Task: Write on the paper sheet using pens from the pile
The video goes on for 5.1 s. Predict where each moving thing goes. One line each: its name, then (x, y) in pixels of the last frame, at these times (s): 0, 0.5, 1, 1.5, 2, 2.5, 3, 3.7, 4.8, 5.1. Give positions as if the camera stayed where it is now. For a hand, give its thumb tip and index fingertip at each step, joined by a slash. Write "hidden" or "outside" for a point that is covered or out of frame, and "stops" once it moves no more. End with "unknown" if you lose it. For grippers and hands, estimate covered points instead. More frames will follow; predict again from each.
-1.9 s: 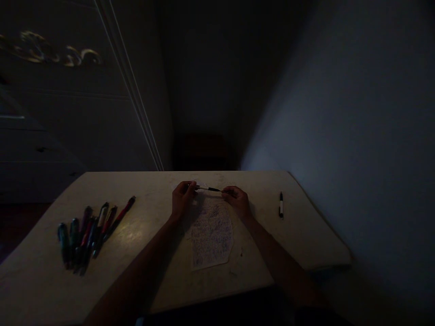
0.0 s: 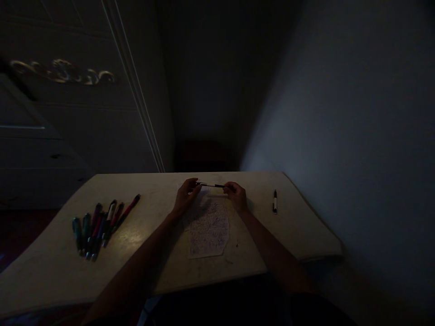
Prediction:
white pen with black grip: (213, 186) (213, 187) (214, 187) (213, 187) (214, 187) (214, 188) (215, 189) (199, 189) (183, 200) (191, 194)
left hand: (201, 186)/(198, 180) (204, 190)/(201, 181) (202, 188)/(201, 185) (199, 185)/(199, 190) (200, 185)/(201, 187) (203, 189)/(202, 188) (203, 190)/(203, 188) (187, 179)/(185, 178) (170, 180)/(174, 180) (182, 178)/(184, 175)
right hand: (224, 188)/(224, 187) (224, 188)/(225, 187) (226, 188)/(227, 187) (225, 189)/(226, 187) (226, 188)/(226, 187) (227, 189)/(224, 189) (228, 189)/(224, 189) (216, 196)/(220, 188) (217, 195)/(216, 196) (216, 196)/(214, 196)

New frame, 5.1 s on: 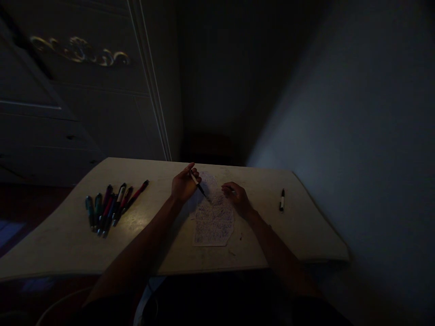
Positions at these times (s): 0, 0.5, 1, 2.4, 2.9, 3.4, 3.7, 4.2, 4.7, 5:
white pen with black grip: (198, 184) (205, 177) (222, 180) (221, 184) (220, 185) (223, 183) (221, 184) (222, 184) (221, 185) (224, 182)
left hand: (191, 168)/(193, 165) (198, 167)/(202, 164) (198, 175)/(198, 173) (202, 183)/(204, 181) stops
right hand: (223, 188)/(221, 189) (206, 184)/(207, 186) (215, 179)/(215, 179) (212, 183)/(211, 186) (211, 185)/(210, 188) (213, 184)/(213, 187) (213, 184)/(213, 187) (213, 184)/(213, 187) (213, 185)/(212, 188) (215, 182)/(215, 185)

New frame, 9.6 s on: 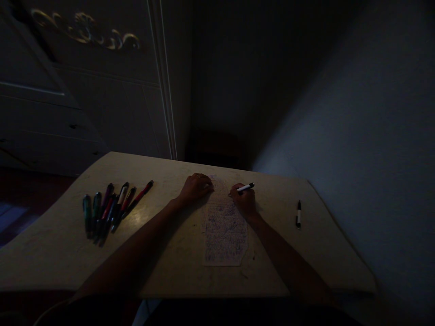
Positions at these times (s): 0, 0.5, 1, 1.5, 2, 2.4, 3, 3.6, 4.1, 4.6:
white pen with black grip: (241, 189) (241, 190) (243, 188) (242, 189) (248, 186) (250, 185) (252, 186) (258, 185) (255, 185) (251, 183)
left hand: (213, 188)/(212, 186) (213, 187)/(212, 186) (212, 188)/(213, 186) (213, 187)/(212, 185) (212, 187)/(213, 186) (210, 186)/(212, 185) (206, 181)/(207, 179) (203, 177)/(205, 177) stops
right hand: (232, 189)/(231, 192) (231, 189)/(231, 192) (234, 188)/(232, 192) (232, 189)/(232, 192) (239, 181)/(237, 183) (250, 177)/(238, 180) (253, 178)/(240, 182) (253, 175)/(251, 176) (270, 175)/(255, 176) (272, 174)/(250, 170)

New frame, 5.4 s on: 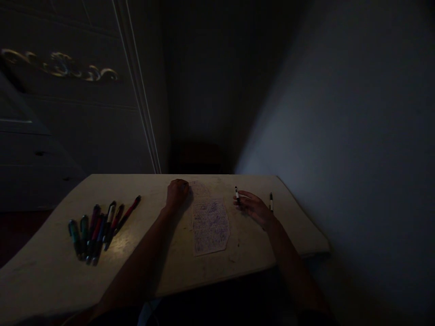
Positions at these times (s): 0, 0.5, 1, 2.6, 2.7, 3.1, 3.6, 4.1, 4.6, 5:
white pen with black grip: (237, 197) (238, 207) (238, 207) (262, 206) (260, 205) (256, 205) (261, 206) (268, 204) stops
red pen with black grip: (128, 214) (128, 214) (128, 214) (128, 214) (128, 214) (128, 214) (127, 217) (149, 214) (139, 218) (170, 208)
left hand: (187, 185)/(189, 185) (187, 185)/(188, 185) (187, 185)/(189, 185) (184, 198)/(187, 198) (176, 203)/(179, 202) (129, 222)/(130, 212) (127, 223)/(129, 215) (143, 223)/(147, 219) (139, 223)/(140, 215) (174, 212)/(175, 206)
right hand: (242, 199)/(240, 193) (243, 210)/(241, 205) (262, 211)/(261, 205) (248, 214)/(248, 209) unknown

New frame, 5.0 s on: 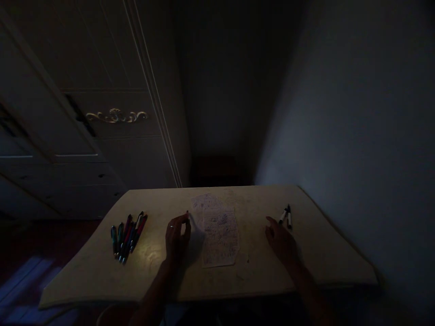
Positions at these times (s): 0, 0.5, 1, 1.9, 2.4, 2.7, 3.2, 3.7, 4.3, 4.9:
red pen with black grip: (184, 218) (196, 210) (199, 206) (220, 206) (219, 208) (219, 209) (217, 211) (216, 211) (215, 215) (215, 217)
left hand: (186, 221)/(187, 216) (199, 212)/(199, 209) (202, 207)/(205, 200) (205, 207)/(203, 202) (208, 209)/(207, 210) (206, 208)/(205, 217) (204, 206)/(199, 222) (208, 211)/(202, 201) (214, 218)/(215, 217) (214, 219)/(214, 219)
right hand: (269, 227)/(266, 219) (265, 229)/(264, 221) (218, 216)/(217, 213) (233, 199)/(233, 211) (231, 201)/(232, 213) (231, 201)/(232, 214) (229, 203)/(229, 213) (227, 204)/(229, 214) (222, 208)/(225, 219) (220, 210)/(222, 220)

